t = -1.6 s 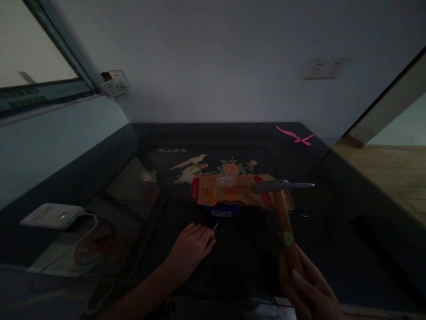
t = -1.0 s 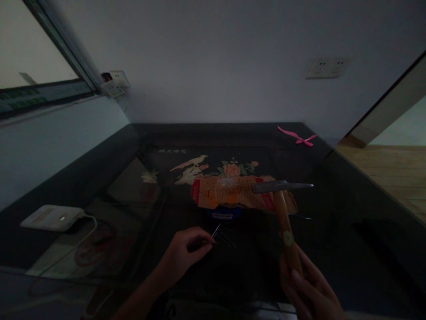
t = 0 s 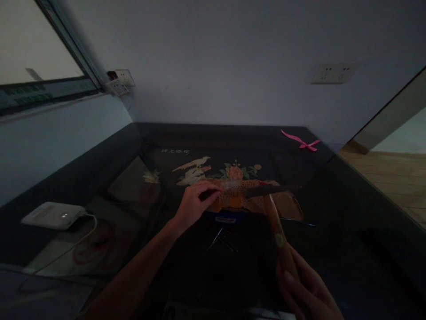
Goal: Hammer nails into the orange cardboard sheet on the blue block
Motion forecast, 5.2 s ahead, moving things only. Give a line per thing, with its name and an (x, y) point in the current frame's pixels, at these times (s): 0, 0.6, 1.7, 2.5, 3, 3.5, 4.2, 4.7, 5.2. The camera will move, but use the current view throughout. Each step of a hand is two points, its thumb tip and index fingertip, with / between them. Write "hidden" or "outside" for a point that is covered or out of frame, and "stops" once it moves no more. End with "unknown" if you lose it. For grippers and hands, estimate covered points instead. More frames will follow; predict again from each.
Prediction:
hammer with wooden handle: (276, 227) (275, 226) (260, 216) (261, 215) (264, 217) (294, 225) (255, 217) (251, 217) (249, 221)
left hand: (218, 193)/(221, 192) (218, 195)/(220, 195) (219, 197)/(219, 197) (219, 198)/(220, 199) (219, 198)/(221, 197) (216, 196)/(217, 189) (211, 197)/(213, 197) (212, 198)/(212, 199) (213, 198)/(211, 200)
right hand: (283, 268)/(279, 245) (282, 261)/(279, 241) (281, 261)/(266, 225) (280, 256)/(264, 221) (288, 259)/(270, 225) (302, 271)/(294, 241) (269, 258)/(255, 223) (269, 255)/(251, 221) (269, 259)/(250, 224)

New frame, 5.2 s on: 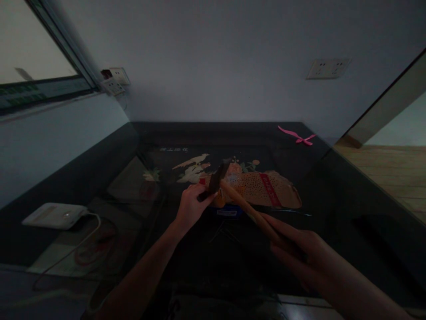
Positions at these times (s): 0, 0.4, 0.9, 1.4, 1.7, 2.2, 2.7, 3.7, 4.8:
hammer with wooden handle: (250, 211) (266, 200) (283, 208) (300, 219) (305, 222) (306, 221) (300, 219) (296, 221) (287, 209)
thin metal nail: hidden hidden hidden (228, 236) (228, 236) (228, 236) (225, 228) (228, 178) (227, 191)
left hand: (214, 193)/(212, 195) (213, 192)/(214, 193) (210, 190)/(209, 189) (217, 234)/(217, 234) (221, 232)/(222, 232) (220, 234)/(222, 236) (216, 225)/(217, 226) (224, 179)/(226, 177) (225, 190)/(227, 184)
right hand: (270, 244)/(251, 214) (284, 243)/(275, 213) (297, 248)/(289, 224) (308, 263)/(302, 240) (312, 264)/(307, 243) (315, 265)/(308, 242) (309, 261)/(302, 238) (306, 264)/(301, 242) (299, 251)/(290, 223)

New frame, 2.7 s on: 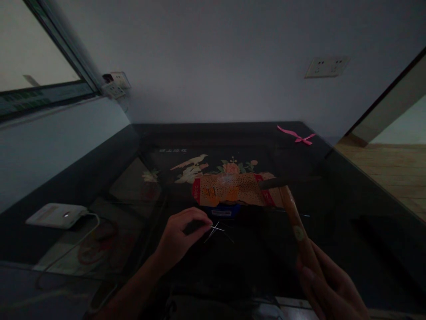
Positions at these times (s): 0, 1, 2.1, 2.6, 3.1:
hammer with wooden handle: (294, 220) (291, 221) (281, 210) (257, 209) (260, 207)
thin metal nail: (217, 228) (221, 178) (221, 191) stops
left hand: (208, 225)/(210, 226) (217, 179)/(219, 178) (220, 190)/(222, 184) (218, 192)/(218, 189) (219, 192)/(219, 191)
right hand: (301, 262)/(297, 239) (298, 265)/(295, 242) (290, 252)/(284, 224) (273, 246)/(259, 212) (279, 246)/(259, 214)

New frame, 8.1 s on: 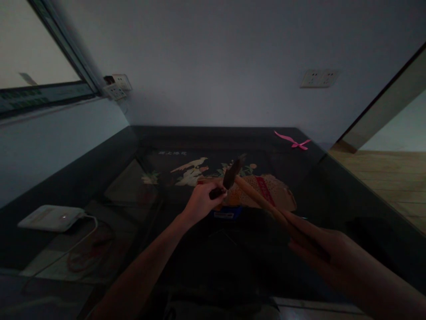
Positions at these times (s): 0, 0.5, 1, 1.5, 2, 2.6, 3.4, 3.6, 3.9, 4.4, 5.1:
hammer with wooden handle: (267, 206) (266, 207) (269, 206) (266, 208) (287, 209) (279, 218) (267, 212) (270, 212) (271, 210) (264, 216) (288, 224)
left hand: (224, 195)/(226, 193) (224, 195)/(226, 193) (224, 196)/(225, 195) (225, 196)/(226, 194) (226, 195)/(228, 192) (225, 194)/(227, 192) (224, 196)/(227, 195) (225, 197)/(226, 195) (224, 196)/(227, 194) (224, 196)/(226, 194) (218, 188)/(219, 180)
right hand: (291, 240)/(271, 211) (288, 243)/(270, 214) (290, 245)/(273, 214) (289, 245)/(271, 214) (307, 256)/(294, 227) (298, 260)/(285, 232) (287, 249)/(270, 219) (287, 250)/(272, 219) (288, 250)/(271, 219) (284, 252)/(267, 221) (304, 274)/(295, 244)

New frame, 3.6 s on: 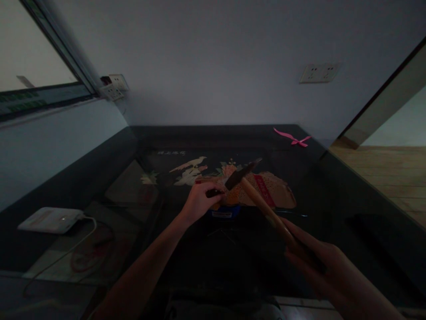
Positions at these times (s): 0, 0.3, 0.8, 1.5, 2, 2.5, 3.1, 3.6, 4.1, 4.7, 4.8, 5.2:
hammer with wooden handle: (268, 211) (269, 209) (261, 216) (287, 222) (294, 225) (295, 226) (293, 226) (290, 222) (279, 205) (275, 207) stops
thin metal nail: hidden hidden hidden hidden hidden (211, 224) (226, 183) (230, 190) stops
left hand: (223, 196)/(224, 194) (222, 195)/(224, 194) (222, 195)/(224, 193) (214, 188)/(215, 180) (214, 233)/(215, 231) (207, 228)/(211, 230) (223, 184)/(223, 184) (230, 192)/(229, 192) stops
right hand: (285, 250)/(270, 218) (286, 250)/(269, 218) (282, 251)/(265, 220) (302, 274)/(293, 242) (304, 270)/(296, 244) (304, 273)/(297, 245) (301, 271)/(295, 246) (300, 264)/(296, 239) (298, 247)/(283, 214) (297, 246)/(279, 213) (297, 245)/(279, 211) (295, 245)/(276, 211)

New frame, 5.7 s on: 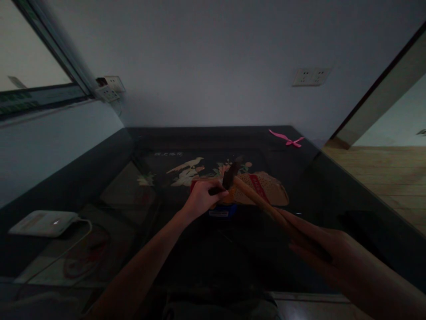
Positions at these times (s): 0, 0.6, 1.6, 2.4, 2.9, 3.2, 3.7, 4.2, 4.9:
hammer with wooden handle: (266, 207) (265, 207) (269, 205) (277, 208) (280, 210) (280, 210) stops
left hand: (226, 192)/(227, 193) (225, 193)/(227, 193) (225, 194)/(226, 194) (222, 191)/(223, 182) (216, 191)/(216, 189) (215, 191)/(214, 190) (216, 193)/(214, 192) stops
right hand: (288, 243)/(270, 210) (287, 240)/(268, 209) (290, 242)/(272, 211) (296, 251)/(282, 219) (302, 253)/(289, 223) (303, 253)/(288, 223) (299, 255)/(285, 225) unknown

